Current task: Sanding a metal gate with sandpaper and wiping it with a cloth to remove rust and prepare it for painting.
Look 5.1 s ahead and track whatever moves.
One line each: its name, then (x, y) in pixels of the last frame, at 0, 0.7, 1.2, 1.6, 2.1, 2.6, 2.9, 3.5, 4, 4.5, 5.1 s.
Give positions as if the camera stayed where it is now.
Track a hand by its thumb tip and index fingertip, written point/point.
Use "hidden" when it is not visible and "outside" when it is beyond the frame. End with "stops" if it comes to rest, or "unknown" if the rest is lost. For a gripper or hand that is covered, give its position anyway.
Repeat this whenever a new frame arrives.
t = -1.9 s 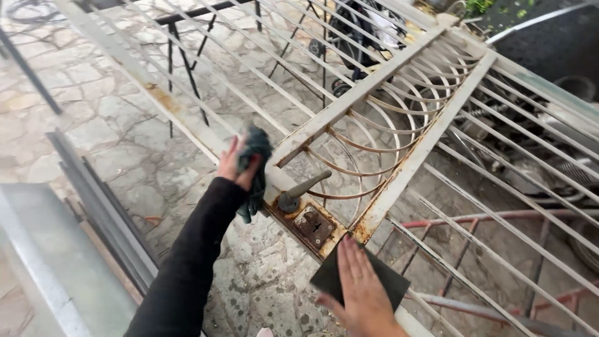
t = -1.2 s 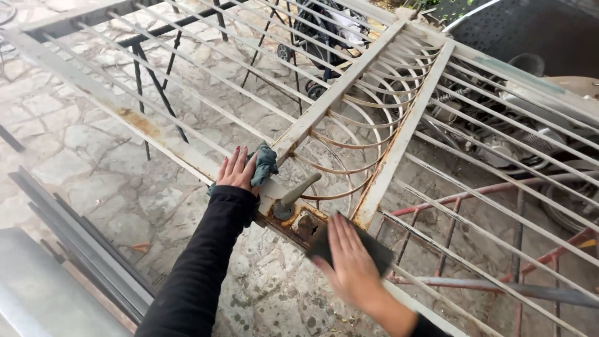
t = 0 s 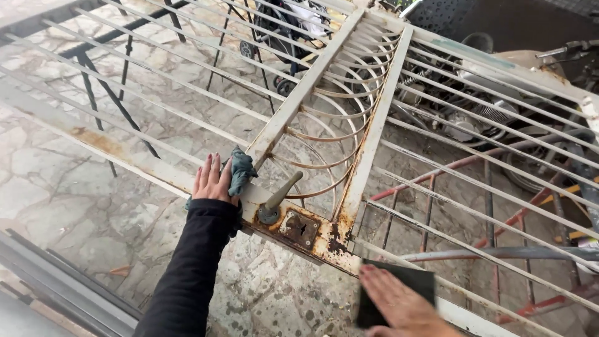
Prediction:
dark square sandpaper sheet: (396, 296) (380, 289) (414, 301) (384, 288) (397, 296) (376, 278) (400, 292) (403, 298) (346, 266) (378, 294) (427, 315)
crumpled teal cloth: (241, 171) (236, 167) (233, 166) (228, 165) stops
left hand: (233, 197)/(229, 158) (254, 179)/(222, 156) (254, 177)/(213, 150) (249, 173)/(209, 152) stops
right hand: (363, 332)/(359, 275) (357, 326)/(345, 273) outside/(371, 293) (371, 331)/(352, 279) (382, 332)/(357, 286) (359, 336)/(345, 263) (380, 310)/(360, 276) (383, 313)/(366, 279) (307, 296)/(323, 241) (336, 334)/(350, 266) outside/(387, 284)

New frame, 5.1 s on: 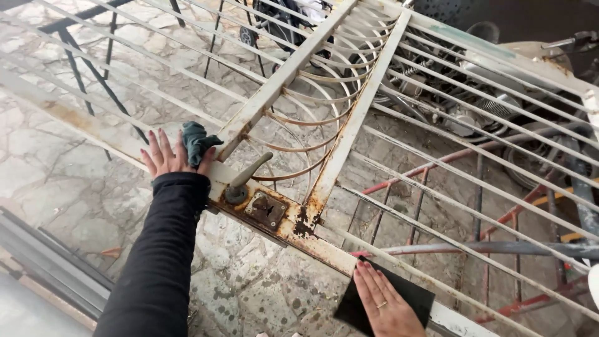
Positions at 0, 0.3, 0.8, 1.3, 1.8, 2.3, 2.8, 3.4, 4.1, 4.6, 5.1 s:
dark square sandpaper sheet: (385, 301) (338, 270) (349, 285) (307, 255) (305, 219) (306, 248) (302, 218) (281, 214) (293, 216) (309, 218) (295, 204)
right hand: (334, 335)/(346, 268) (304, 313)/(305, 246) (319, 309)/(312, 266) (259, 278)/(284, 219) (259, 240)/(294, 192) (259, 268)/(288, 206) (259, 232)/(298, 186) (236, 232)/(275, 185) (265, 251)/(268, 198) (285, 257)/(275, 201) (280, 247)/(262, 192)

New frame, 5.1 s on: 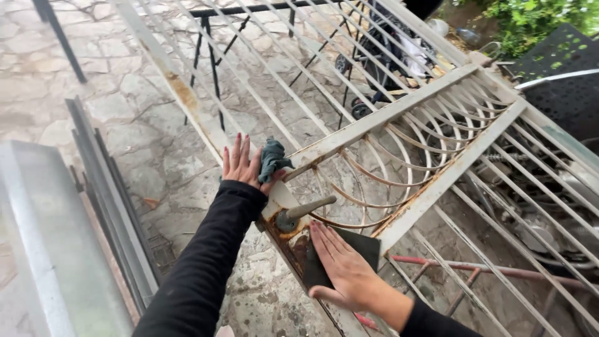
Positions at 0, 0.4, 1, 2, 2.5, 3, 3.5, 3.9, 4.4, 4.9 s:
dark square sandpaper sheet: (342, 262) (342, 263) (339, 259) (344, 258) (337, 258) (353, 278) (349, 277) (360, 310) (351, 309) (331, 325)
right hand: (312, 301)/(313, 234) (311, 301)/(310, 234) (307, 296)/(315, 231) (314, 307)/(309, 237) (311, 302)/(307, 233) (322, 322)/(317, 249) (314, 325)/(320, 250) outside/(330, 265) outside/(325, 270) (280, 329)/(323, 267)

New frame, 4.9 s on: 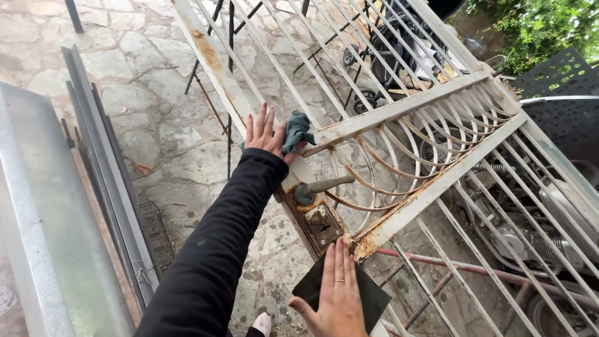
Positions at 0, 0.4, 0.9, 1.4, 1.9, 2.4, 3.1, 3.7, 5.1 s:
dark square sandpaper sheet: (342, 293) (347, 279) (332, 290) (358, 305) (338, 305) (353, 279) (342, 307) (343, 299) (354, 276)
right hand: (293, 292)/(336, 240) (292, 270)/(344, 234) (282, 274)/(340, 239) (313, 303)/(349, 260) (281, 323)/(322, 263) (291, 300)/(341, 249) (287, 323)/(324, 262) (290, 303)/(334, 251) (287, 285)/(345, 241)

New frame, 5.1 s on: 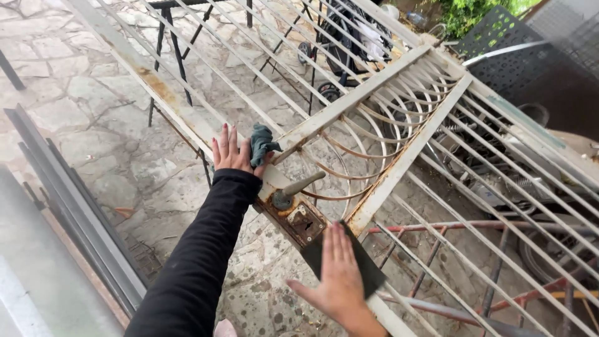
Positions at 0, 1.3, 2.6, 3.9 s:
dark square sandpaper sheet: (343, 262) (345, 253) (349, 271) (334, 273)

